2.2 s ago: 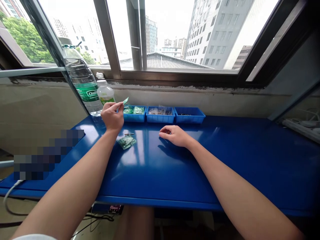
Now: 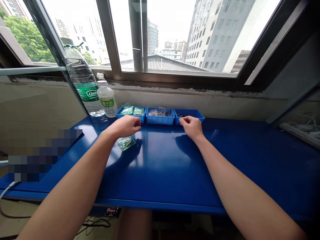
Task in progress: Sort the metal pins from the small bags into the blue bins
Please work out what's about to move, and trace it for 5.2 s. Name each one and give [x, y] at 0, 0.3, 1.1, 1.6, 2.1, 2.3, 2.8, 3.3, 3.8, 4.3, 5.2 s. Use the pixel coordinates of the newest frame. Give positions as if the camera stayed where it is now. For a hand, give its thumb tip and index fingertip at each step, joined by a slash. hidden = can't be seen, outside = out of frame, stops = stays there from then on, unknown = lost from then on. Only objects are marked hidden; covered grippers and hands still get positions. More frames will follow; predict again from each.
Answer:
small green zip bag: [126, 143] [127, 142] [155, 134] [125, 103] [130, 107] [130, 109] [127, 110] hidden hidden hidden hidden
left hand: [141, 129]/[140, 129] [129, 144]/[127, 137] [159, 134]/[159, 132] [125, 105]/[123, 102] [133, 111]/[134, 105] [135, 118]/[138, 111] [139, 124]/[140, 111] [138, 122]/[139, 109] [136, 122]/[134, 114] [134, 125]/[131, 128] [138, 136]/[135, 146]
right hand: [180, 119]/[180, 122] [198, 115]/[198, 118] [159, 137]/[159, 139] [161, 137]/[160, 138] [160, 137]/[160, 138] [160, 137]/[160, 138] [160, 137]/[159, 138] [168, 131]/[167, 134] [170, 129]/[169, 132] [168, 133]/[167, 134] [191, 129]/[195, 147]

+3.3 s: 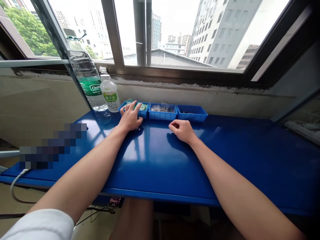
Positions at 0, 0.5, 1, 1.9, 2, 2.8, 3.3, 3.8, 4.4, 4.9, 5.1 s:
left hand: [140, 117]/[141, 104] [138, 117]/[137, 109] [137, 120]/[134, 123] [140, 130]/[138, 140] [140, 127]/[137, 140] [132, 129]/[135, 127] [129, 135]/[133, 135] [141, 136]/[143, 137] [140, 129]/[144, 129] [137, 120]/[136, 109] [138, 116]/[134, 113]
right hand: [170, 126]/[169, 129] [172, 124]/[171, 128] [170, 128]/[169, 130] [194, 125]/[197, 143] [193, 125]/[194, 143] [193, 134]/[188, 132] [195, 141]/[194, 140] [183, 143]/[178, 142] [188, 124]/[185, 121] [183, 123]/[185, 117] [179, 128]/[179, 127]

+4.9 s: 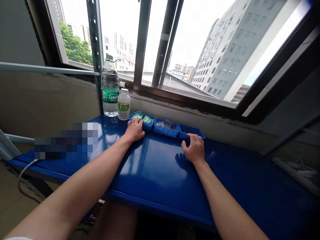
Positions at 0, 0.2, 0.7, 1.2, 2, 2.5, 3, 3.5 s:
blue plastic bin: [142, 123] [141, 123] [138, 127] [139, 136] [166, 142] [170, 137] stops
bunch of green zip bags: [143, 119] [142, 119] [139, 123] [140, 132] [166, 139] [169, 138] [168, 147] [168, 149]
left hand: [142, 130]/[143, 121] [145, 127]/[142, 124] [129, 120]/[127, 116] [131, 126]/[128, 127] [157, 128]/[152, 131] [161, 135]/[156, 129] [162, 127]/[156, 132] [161, 126]/[157, 136]
right hand: [183, 141]/[185, 136] [179, 145]/[179, 144] [178, 142]/[177, 142] [171, 145]/[171, 150] [180, 140]/[181, 139] [182, 140]/[184, 137] [185, 136]/[188, 142] [185, 133]/[181, 141]

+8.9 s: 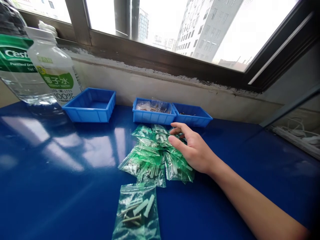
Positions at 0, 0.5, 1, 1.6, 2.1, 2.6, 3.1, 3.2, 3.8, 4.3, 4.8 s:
blue bin of clear bags: [154, 111] [154, 111] [154, 111] [154, 111] [154, 111] [154, 111] [153, 113] [152, 113] [154, 117] [154, 118] [152, 112]
right hand: [169, 137]/[170, 124] [170, 135]/[170, 123] [179, 131]/[176, 124] [178, 132]/[175, 126] [176, 134]/[174, 129] [178, 130]/[177, 121] [169, 138]/[167, 123] [166, 143]/[162, 126] [159, 153]/[156, 138] [160, 161]/[155, 140] [179, 123]/[176, 122]

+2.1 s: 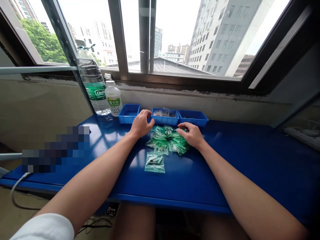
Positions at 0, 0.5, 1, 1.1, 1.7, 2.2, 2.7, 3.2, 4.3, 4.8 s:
left hand: [153, 119]/[152, 116] [152, 123]/[153, 116] [154, 123]/[154, 118] [155, 123]/[154, 119] [158, 124]/[153, 123] [153, 119]/[150, 125] stops
right hand: [177, 129]/[177, 127] [179, 127]/[180, 122] [173, 132]/[173, 124] [170, 134]/[169, 125] [166, 139]/[166, 132] [166, 142]/[164, 133] [178, 123]/[179, 123] [173, 129]/[180, 120] [173, 129]/[175, 125] [173, 128]/[178, 120]

